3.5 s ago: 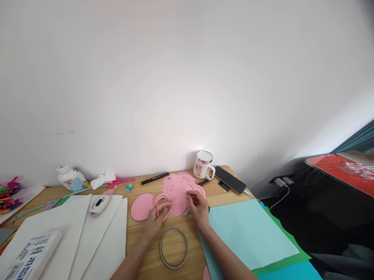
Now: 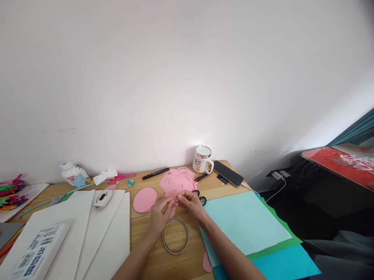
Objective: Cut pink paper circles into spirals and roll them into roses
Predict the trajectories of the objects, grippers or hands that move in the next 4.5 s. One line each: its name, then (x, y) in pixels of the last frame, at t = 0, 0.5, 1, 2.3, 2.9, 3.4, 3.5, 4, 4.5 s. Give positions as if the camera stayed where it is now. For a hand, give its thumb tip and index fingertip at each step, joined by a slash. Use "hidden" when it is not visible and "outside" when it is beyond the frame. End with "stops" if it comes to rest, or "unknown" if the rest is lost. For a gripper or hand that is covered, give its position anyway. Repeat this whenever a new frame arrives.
pink paper spiral strip: (174, 205) (171, 208) (172, 208) stops
right hand: (180, 196)/(178, 200) (177, 202)/(174, 200) (178, 199)/(175, 199) (174, 207)/(174, 204) (173, 206)/(172, 203) (176, 204)/(174, 204) stops

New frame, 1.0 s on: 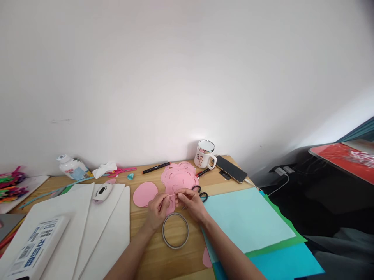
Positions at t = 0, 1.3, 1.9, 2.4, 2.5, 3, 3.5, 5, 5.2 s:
right hand: (179, 195)/(175, 195) (174, 203)/(174, 200) (173, 201)/(172, 198) (176, 200)/(174, 199) (177, 200)/(174, 199) (176, 201)/(176, 199) (177, 200)/(175, 190) (173, 207)/(180, 196) (172, 208)/(180, 201)

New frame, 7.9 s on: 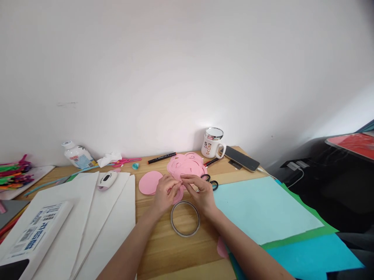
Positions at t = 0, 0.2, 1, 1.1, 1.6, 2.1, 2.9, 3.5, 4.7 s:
left hand: (180, 183)/(183, 189) (179, 184)/(182, 189) (179, 184)/(183, 186) (178, 184)/(182, 187) (177, 184)/(182, 188) (173, 183)/(178, 187) (173, 180)/(177, 185) stops
right hand: (185, 183)/(181, 183) (185, 184)/(181, 184) (185, 183)/(185, 179) (185, 183)/(185, 178) (187, 181)/(187, 178) (188, 179)/(185, 176) (187, 181)/(187, 178) (187, 180)/(189, 178) (189, 179)/(189, 176)

